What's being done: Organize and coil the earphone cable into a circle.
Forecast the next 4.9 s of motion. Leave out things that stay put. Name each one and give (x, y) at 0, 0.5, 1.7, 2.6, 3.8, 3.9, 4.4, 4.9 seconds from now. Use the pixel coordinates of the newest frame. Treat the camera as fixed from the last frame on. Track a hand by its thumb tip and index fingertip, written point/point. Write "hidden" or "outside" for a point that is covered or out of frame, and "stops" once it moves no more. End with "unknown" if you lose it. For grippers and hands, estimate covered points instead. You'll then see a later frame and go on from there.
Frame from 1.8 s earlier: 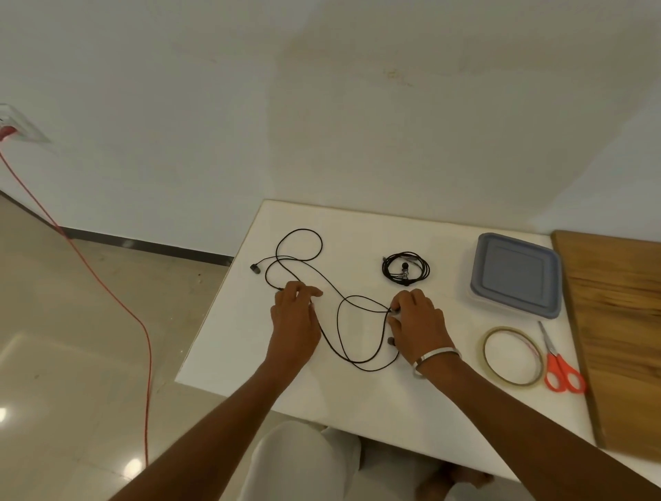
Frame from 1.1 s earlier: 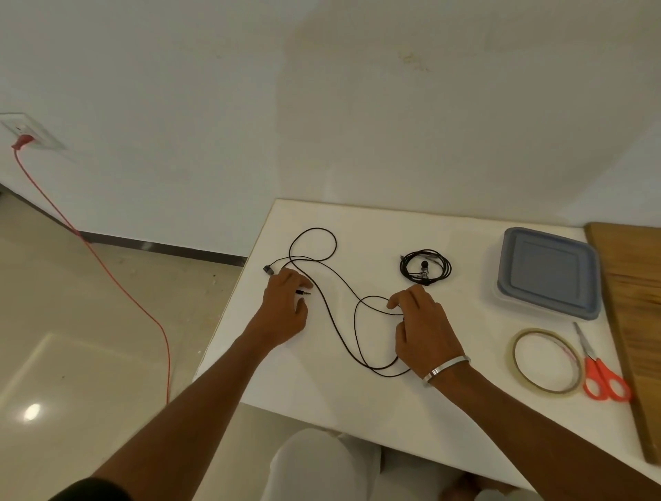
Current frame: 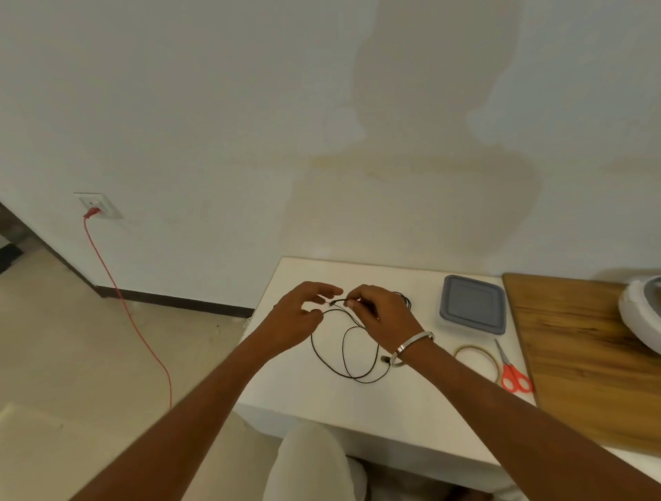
black wired earphones: (346, 331) (346, 335) (356, 328) (362, 326) (369, 326) (370, 325) (377, 325) (365, 327)
left hand: (320, 312)/(341, 296) (334, 308)/(344, 325) (354, 293)/(354, 301) (295, 323)/(299, 327) (284, 289)/(291, 288) (291, 313)/(291, 293) (376, 293)/(379, 290) (320, 281)/(327, 287)
right hand: (350, 301)/(347, 303) (353, 306)/(350, 311) (360, 295)/(358, 301) (397, 294)/(395, 299) (406, 290)/(405, 292) (402, 288)/(401, 290) (382, 290)/(381, 294) (390, 301)/(388, 305)

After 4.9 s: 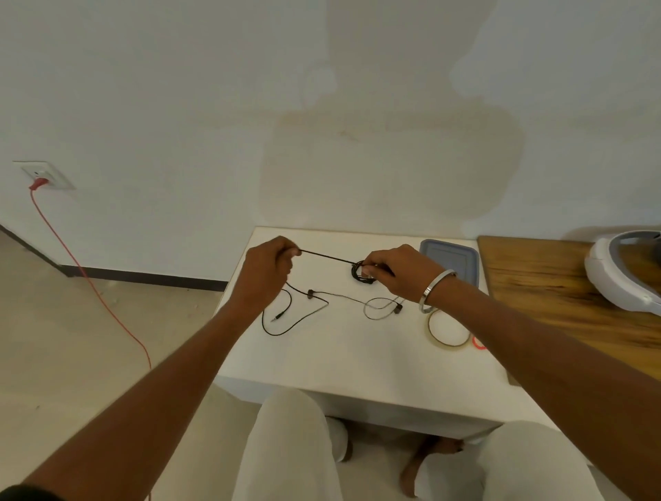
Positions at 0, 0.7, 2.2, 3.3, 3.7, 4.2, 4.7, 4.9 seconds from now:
black wired earphones: (339, 293) (347, 272) (346, 305) (334, 312) (353, 308) (364, 303) (351, 302) (351, 301)
left hand: (290, 248)/(298, 255) (292, 283)/(298, 258) (334, 298)/(331, 251) (334, 257)/(343, 263) (368, 287)/(375, 306) (368, 301)/(377, 309) (358, 301)/(367, 301) (351, 301)/(362, 299)
right hand: (363, 265)/(362, 270) (368, 267)/(367, 268) (385, 269)/(388, 276) (360, 269)/(360, 293) (370, 233)/(348, 238) (373, 235)/(353, 235) (360, 275)/(349, 281) (365, 277)/(353, 281)

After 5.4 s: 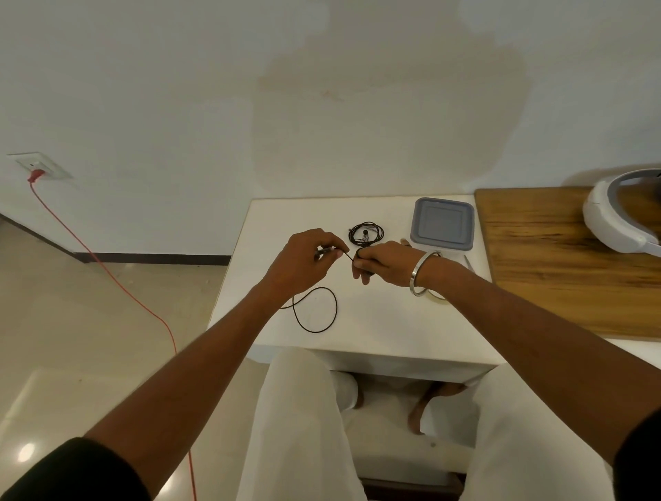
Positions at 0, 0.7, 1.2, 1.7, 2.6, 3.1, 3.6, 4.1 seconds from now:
black wired earphones: (343, 254) (349, 265) (356, 246) (358, 264) (340, 259) (348, 250) (358, 243) (361, 254)
left hand: (340, 250)/(346, 249) (342, 256)/(347, 263) (369, 273)/(378, 285) (348, 277)/(357, 287) (330, 252)/(341, 258) (350, 277)/(356, 289) (353, 288)/(368, 286) (348, 281)/(359, 285)
right hand: (356, 259)/(359, 278) (337, 239)/(332, 259) (355, 208)/(339, 221) (364, 258)/(361, 271) (335, 264)/(338, 289) (341, 220)/(330, 241) (353, 224)/(338, 238) (362, 260)/(359, 273)

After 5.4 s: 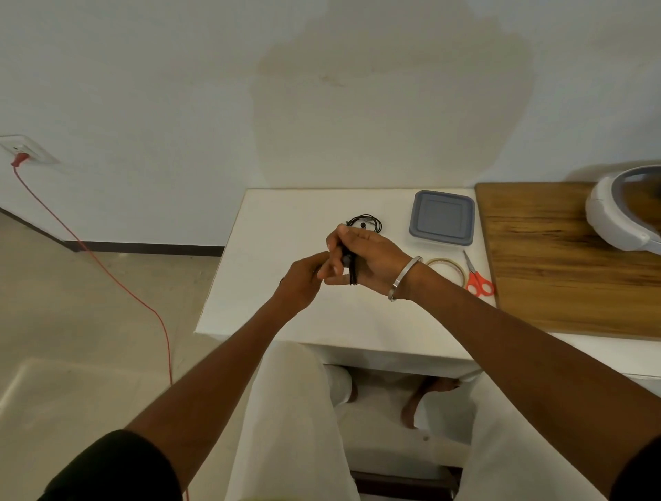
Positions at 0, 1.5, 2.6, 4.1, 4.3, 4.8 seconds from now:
black wired earphones: (349, 260) (356, 269) (357, 247) (345, 277) (344, 279) (357, 276)
left hand: (325, 264)/(336, 274) (330, 261)/(337, 266) (352, 290)/(371, 284) (327, 280)/(314, 272) (326, 279)/(317, 276) (334, 279)/(336, 280)
right hand: (336, 227)/(328, 251) (348, 278)/(360, 297) (362, 216)/(345, 234) (340, 289)/(340, 298) (340, 294)/(339, 299) (346, 297)/(337, 293)

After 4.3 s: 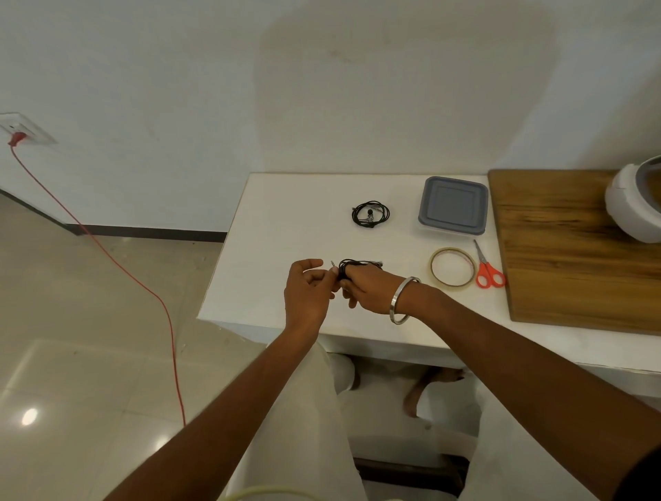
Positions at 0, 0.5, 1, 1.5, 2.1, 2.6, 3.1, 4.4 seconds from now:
black wired earphones: (351, 268) (364, 264) (353, 270) (355, 274) (350, 282) (349, 287) (349, 285) (321, 257)
left hand: (332, 267)/(322, 264) (341, 268)/(342, 268) (330, 279)/(332, 278) (334, 280)/(337, 274) (336, 286)/(342, 293) (336, 285)/(340, 292) (337, 280)/(344, 293) (301, 258)/(305, 267)
right hand: (346, 282)/(345, 288) (352, 286)/(343, 282) (333, 288)/(339, 292) (339, 290)/(341, 288) (337, 302)/(340, 307) (340, 304)/(341, 312) (337, 301)/(344, 310) (310, 269)/(310, 268)

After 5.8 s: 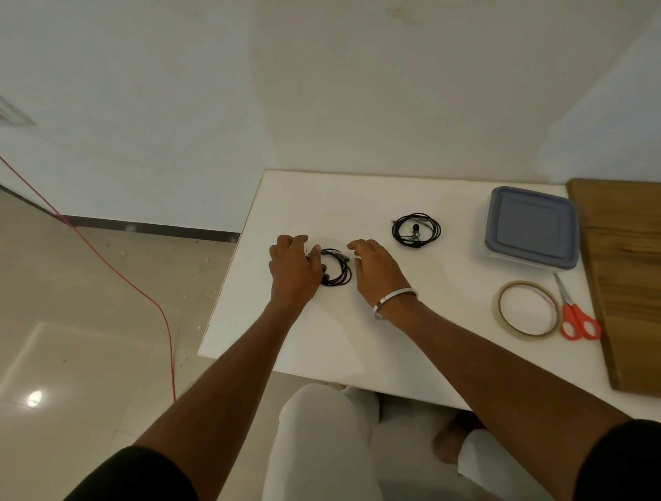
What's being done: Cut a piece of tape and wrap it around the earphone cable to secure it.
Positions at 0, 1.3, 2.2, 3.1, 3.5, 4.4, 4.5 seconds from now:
roll of clear tape: (528, 310) (526, 310) (521, 317) (475, 334) (487, 328) (477, 339) (476, 340)
left hand: (315, 247)/(305, 236) (504, 303)/(498, 285) (481, 300)/(498, 285) (454, 310)/(458, 294) (512, 317)/(497, 292) (495, 318)/(504, 314) (499, 320)/(507, 316)
right hand: (363, 259)/(351, 246) (548, 303)/(546, 288) (545, 278)/(531, 270) (498, 307)/(491, 303) (498, 297)/(494, 294) (500, 291)/(498, 293) (501, 293)/(499, 294)

